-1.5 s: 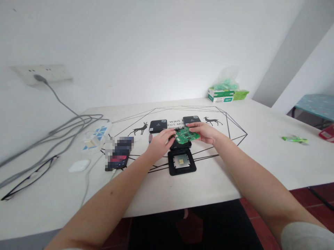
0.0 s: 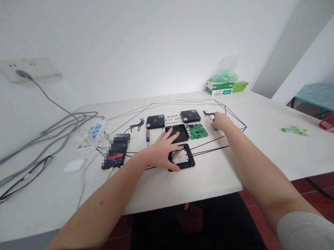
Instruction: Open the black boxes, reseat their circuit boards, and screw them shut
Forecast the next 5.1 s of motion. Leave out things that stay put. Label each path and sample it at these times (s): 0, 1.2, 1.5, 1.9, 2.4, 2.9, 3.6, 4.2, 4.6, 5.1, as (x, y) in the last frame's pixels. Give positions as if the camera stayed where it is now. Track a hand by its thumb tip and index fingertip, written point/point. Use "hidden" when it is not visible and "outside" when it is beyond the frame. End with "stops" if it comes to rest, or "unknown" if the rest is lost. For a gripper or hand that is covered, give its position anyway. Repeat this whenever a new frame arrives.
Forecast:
green and black screwdriver: (215, 127) (185, 129) (185, 130) (184, 130) (186, 132) (185, 132) (189, 131) (186, 130) stops
left hand: (178, 173)/(183, 148) (179, 171)/(186, 148) (182, 173)/(189, 149) stops
right hand: (211, 124)/(212, 117) (183, 132)/(181, 120) (182, 132)/(180, 121) (182, 133)/(180, 123) (180, 133)/(183, 124) (187, 122)/(184, 123) (183, 127)/(190, 121) (189, 121)/(187, 121) (184, 125)/(188, 122) (187, 120)/(185, 121)

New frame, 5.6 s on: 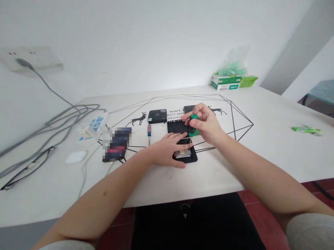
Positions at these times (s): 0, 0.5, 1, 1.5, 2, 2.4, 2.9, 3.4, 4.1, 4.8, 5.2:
green and black screwdriver: (192, 126) (191, 125) (190, 126) (188, 125) (187, 120) (178, 125) (177, 126) (177, 128) (174, 127) (178, 127) (174, 128)
left hand: (185, 167)/(193, 146) (186, 166)/(193, 146) (189, 149)/(190, 149) (191, 149)/(189, 150) (162, 128)/(161, 131) (171, 153)/(175, 131) (177, 171)/(182, 139) stops
right hand: (189, 120)/(196, 114) (193, 119)/(190, 115) (185, 126)/(192, 118) (183, 128)/(184, 116) (187, 117)/(191, 107) (176, 125)/(177, 114) (175, 127)/(175, 115) (171, 130)/(174, 119) (180, 118)/(172, 117) (177, 125)/(178, 117) (182, 123)/(171, 118)

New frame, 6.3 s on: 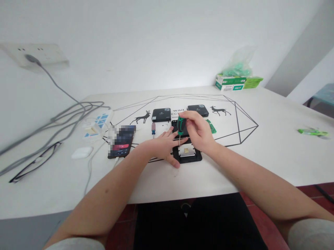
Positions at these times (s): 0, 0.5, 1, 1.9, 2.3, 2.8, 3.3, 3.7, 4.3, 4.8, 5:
green and black screwdriver: (181, 126) (188, 124) (183, 124) (186, 125) (189, 123) (193, 120) (190, 125) (186, 131) (183, 135) (179, 135) (179, 133)
left hand: (179, 170)/(187, 138) (179, 170)/(186, 138) (180, 170)/(187, 139) (180, 171)/(187, 138) (180, 153)/(182, 143) (166, 129)/(167, 130) (179, 165)/(185, 135) (180, 172)/(189, 142) (183, 173)/(188, 146) (183, 173)/(189, 142) (183, 173)/(189, 142)
right hand: (190, 122)/(179, 117) (181, 127)/(192, 120) (189, 120)/(182, 112) (193, 120)/(185, 114) (190, 119)/(191, 112) (195, 115)/(198, 108) (189, 122)/(189, 114) (184, 129)/(181, 121) (179, 136)/(178, 126) (183, 133)/(175, 127) (185, 128)/(178, 124)

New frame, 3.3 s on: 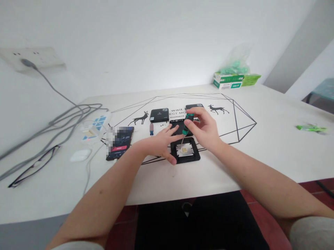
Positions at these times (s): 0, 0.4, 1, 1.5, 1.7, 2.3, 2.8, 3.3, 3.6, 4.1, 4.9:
green and black screwdriver: (187, 125) (182, 131) (179, 134) (175, 135) (176, 134) (180, 133) (179, 134) (179, 133) (179, 133) (181, 132) (183, 130)
left hand: (178, 165)/(184, 135) (179, 172)/(188, 142) (183, 173)/(187, 146) (182, 174)/(188, 142) (182, 174)/(188, 142) (183, 173)/(187, 143) (183, 173)/(186, 143) (183, 173)/(188, 141) (183, 173)/(187, 144) (183, 172)/(188, 141) (184, 173)/(188, 140)
right hand: (186, 122)/(186, 114) (181, 129)/(178, 122) (176, 137)/(174, 126) (180, 134)/(172, 128) (182, 128)/(175, 124) (180, 132)/(179, 125) (182, 133)/(184, 127) (187, 126)/(178, 124) (181, 133)/(180, 125) (187, 126)/(178, 122) (189, 128)/(180, 118)

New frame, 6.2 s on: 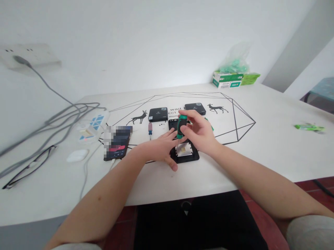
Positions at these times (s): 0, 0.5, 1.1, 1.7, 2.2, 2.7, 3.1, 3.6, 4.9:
green circuit board: (209, 125) (209, 125) (209, 125) (209, 125) (209, 125) (209, 125) (209, 125) (199, 126) (179, 123)
green and black screwdriver: (182, 127) (195, 115) (213, 108) (222, 120) stops
silver metal plate with yellow pad: (184, 149) (184, 149) (184, 149) (184, 149) (181, 150) (204, 138) (202, 140) (204, 143) (204, 143)
left hand: (177, 172)/(187, 139) (174, 138)/(171, 141) (164, 125)/(167, 124) (164, 127)/(165, 124) (172, 156)/(174, 131) (172, 155)/(175, 132) (172, 155)/(174, 132) (172, 155)/(175, 133) (172, 126)/(168, 119)
right hand: (182, 127)/(178, 113) (194, 112)/(197, 99) (207, 110)/(205, 105) (188, 132)/(185, 128) (186, 156)/(176, 149) (210, 146)/(201, 140) (206, 149)/(198, 142) (206, 133)/(204, 135) (185, 122)/(188, 118)

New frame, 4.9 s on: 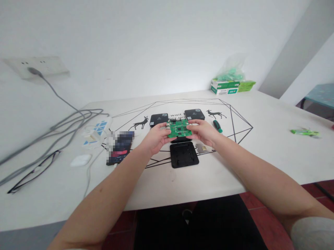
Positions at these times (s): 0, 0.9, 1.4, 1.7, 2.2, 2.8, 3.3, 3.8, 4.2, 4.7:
left hand: (173, 131)/(169, 124) (176, 139)/(170, 134) (176, 138)/(170, 134) (175, 138)/(170, 135) (173, 138)/(170, 136) (173, 138)/(170, 137) (172, 139)/(171, 132) (171, 137)/(172, 134) (173, 161)/(177, 133) (176, 160)/(178, 136)
right hand: (185, 127)/(187, 123) (185, 130)/(187, 130) (183, 138)/(183, 133) (184, 137)/(184, 133) (184, 137)/(185, 134) (186, 137)/(187, 134) (188, 137)/(186, 135) (194, 143)/(195, 138) (207, 155)/(204, 144) (205, 149)/(198, 141)

